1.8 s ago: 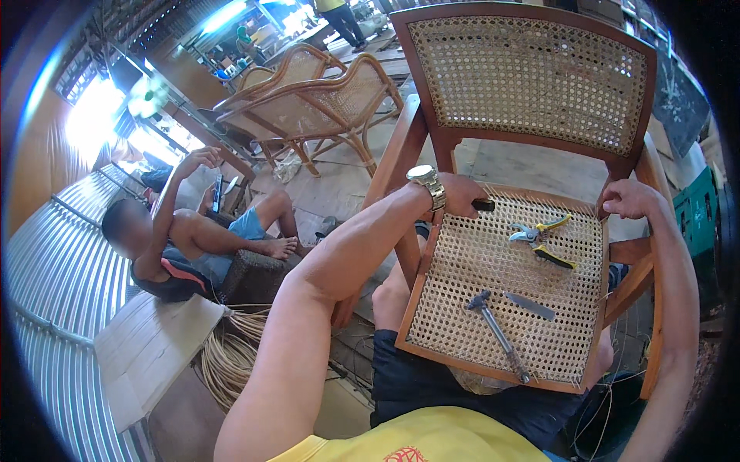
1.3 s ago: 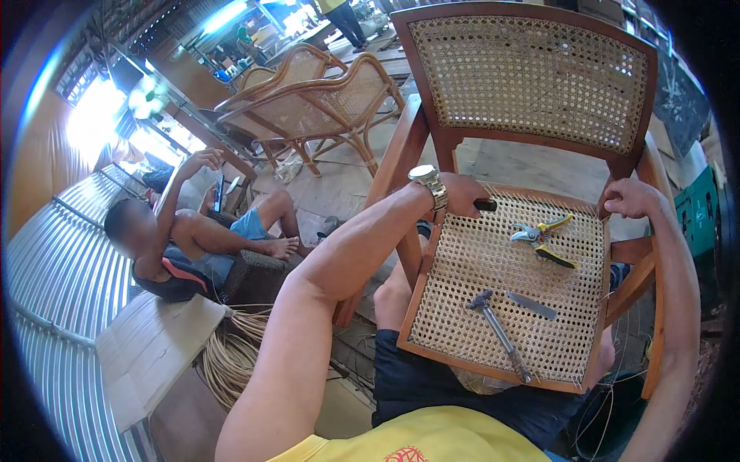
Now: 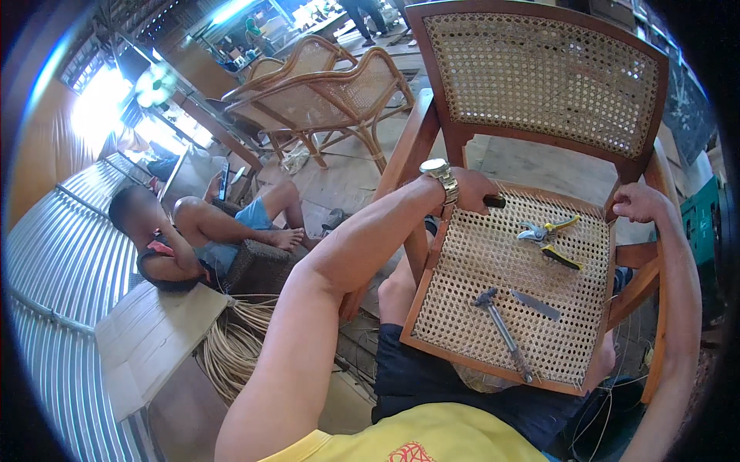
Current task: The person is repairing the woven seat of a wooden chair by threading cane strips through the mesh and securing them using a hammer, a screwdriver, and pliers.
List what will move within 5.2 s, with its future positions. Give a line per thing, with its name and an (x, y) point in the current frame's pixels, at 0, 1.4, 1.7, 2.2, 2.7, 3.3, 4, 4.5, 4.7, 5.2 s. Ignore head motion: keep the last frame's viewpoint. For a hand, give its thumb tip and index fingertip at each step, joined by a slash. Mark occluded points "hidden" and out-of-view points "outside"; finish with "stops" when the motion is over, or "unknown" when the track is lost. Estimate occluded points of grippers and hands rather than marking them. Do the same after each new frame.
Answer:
black and yellow screwdriver: (494, 201) (491, 197) (489, 182) (493, 189) (491, 193) stops
left hand: (486, 216)/(488, 203) (485, 212)/(489, 198) (485, 200)/(487, 186) (488, 207)/(490, 192) (484, 210)/(486, 195) (485, 214)/(490, 198) (483, 214)/(485, 199) stops

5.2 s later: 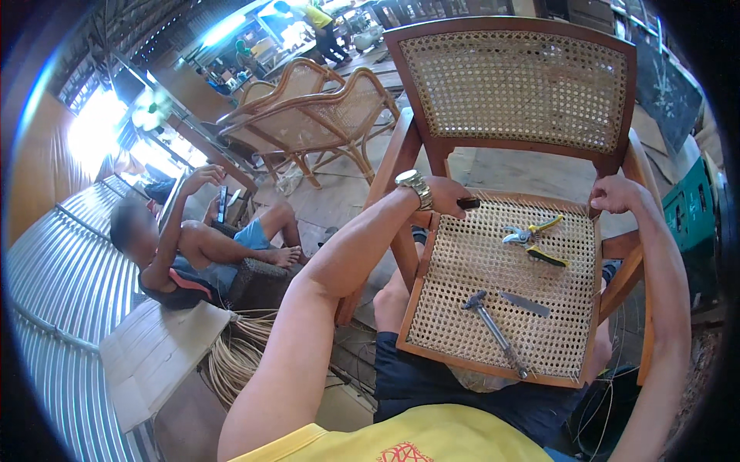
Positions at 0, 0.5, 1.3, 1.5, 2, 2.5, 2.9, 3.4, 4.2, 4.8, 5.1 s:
black and yellow screwdriver: (468, 203) (481, 159) (481, 199) (490, 199) (488, 176) (500, 181) (492, 184) (483, 176) (475, 188) (567, 238) (604, 262)
yellow-handled cutting pliers: (533, 238) (533, 238) (533, 238) (533, 238) (533, 238) (533, 238) (533, 238) (533, 238) (529, 235) (571, 358) (588, 351)
left hand: (462, 220)/(463, 204) (488, 179)/(481, 164) (480, 209)/(477, 198) (487, 212)/(485, 197) (482, 193)/(478, 176) (487, 203)/(484, 186) (486, 206)/(494, 185) (484, 194)/(485, 188) (476, 205)/(476, 188) (565, 260)/(555, 255) (601, 276)/(595, 270)
right hand: (593, 205)/(596, 201) (593, 205)/(594, 205) (590, 204)/(595, 201) (595, 199)/(597, 194) (619, 142)/(625, 142) (616, 143)/(622, 124) (598, 233)/(615, 214) (585, 327)/(597, 314) (535, 259)/(540, 217) (561, 366)/(558, 363) (579, 358)/(574, 359)

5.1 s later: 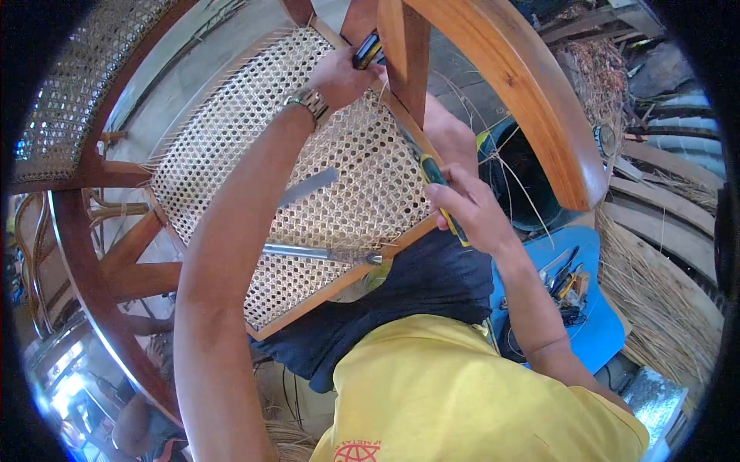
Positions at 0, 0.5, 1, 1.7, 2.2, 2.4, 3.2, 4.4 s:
black and yellow screwdriver: (367, 51) (377, 59) (373, 48) (381, 47) (304, 157) (347, 258) (355, 255) (433, 117)
yellow-handled cutting pliers: (431, 176) (413, 142) (406, 135) (412, 130) (377, 207) stops
left hand: (374, 69)/(363, 68) (384, 78)/(389, 56) (389, 79)/(385, 66) (397, 78)/(392, 66) (325, 177)/(314, 166) (362, 273)/(350, 255) (365, 274)/(337, 241) (348, 114)/(341, 108)
right hand: (428, 191)/(425, 187) (411, 156)/(414, 159) (405, 150)/(416, 165) (404, 153)/(414, 160) (383, 225)/(392, 154) (380, 231)/(365, 171) (341, 272)/(343, 255) (455, 114)/(452, 116)

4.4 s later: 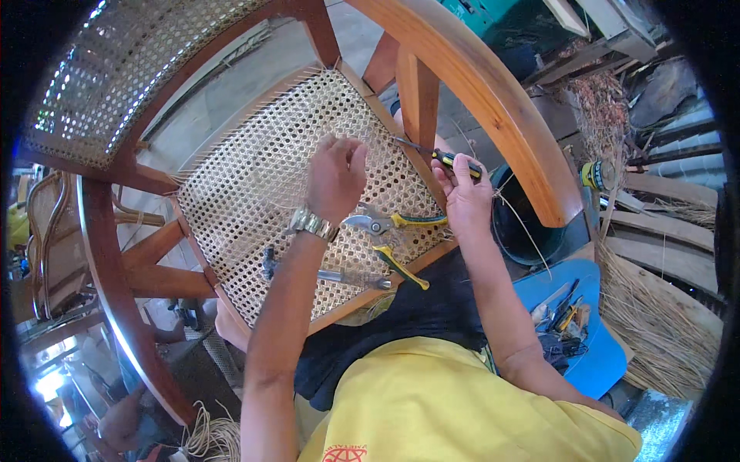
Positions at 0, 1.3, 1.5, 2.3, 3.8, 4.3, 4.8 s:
left hand: (371, 152)/(365, 146) (386, 149)/(385, 142) stops
right hand: (463, 156)/(461, 158) (462, 171)/(455, 162) (469, 181)/(463, 170) (454, 166)/(445, 158) (441, 176)/(442, 163) (444, 168)/(450, 153) (445, 166)/(451, 152)

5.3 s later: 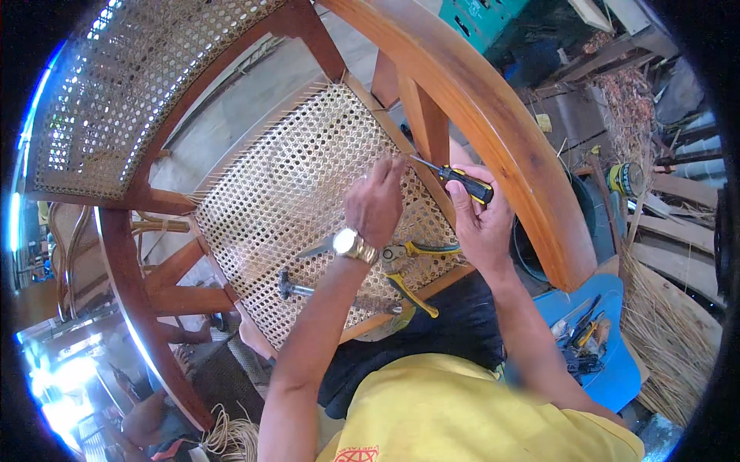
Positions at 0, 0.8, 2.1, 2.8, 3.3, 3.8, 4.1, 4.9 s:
black and yellow screwdriver: (457, 178) (435, 173) (401, 142) (373, 84) (409, 149) (434, 147) (435, 147) (398, 121)
left hand: (393, 179)/(403, 163) (418, 194)/(411, 169) (424, 184)/(414, 162) (421, 187)/(410, 163) (424, 197)/(411, 167) stops
right hand: (452, 188)/(462, 172) (423, 177)/(440, 164) (378, 111)/(384, 98) (346, 96)/(373, 45) (401, 151)/(414, 130) (425, 149)/(441, 129) (426, 149)/(442, 130) (388, 129)/(396, 98)

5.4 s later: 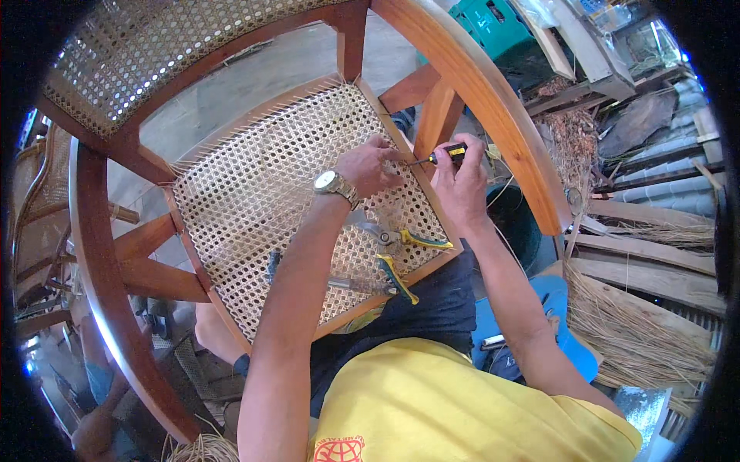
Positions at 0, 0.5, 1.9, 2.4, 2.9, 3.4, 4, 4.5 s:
black and yellow screwdriver: (446, 154) (423, 146) (421, 144) (421, 144) (421, 144) (421, 144) (421, 144) hidden
long thin cane strip: hidden hidden (355, 334) (387, 279) (410, 289) (345, 314) (433, 280) (403, 284)
left hand: (402, 185)/(401, 160) (398, 183)/(400, 155) (316, 293)/(321, 284) (237, 304)/(242, 303) (255, 303)/(255, 299) (264, 328)/(267, 330) (234, 351)/(233, 353) (290, 317)/(289, 317)
right hand: (440, 152)/(458, 135) (415, 149)/(430, 132) (347, 310)/(336, 297) (493, 237)/(497, 239) (526, 214)/(543, 204) (417, 289)/(414, 284) (541, 222)/(542, 224) (492, 240)/(496, 229)

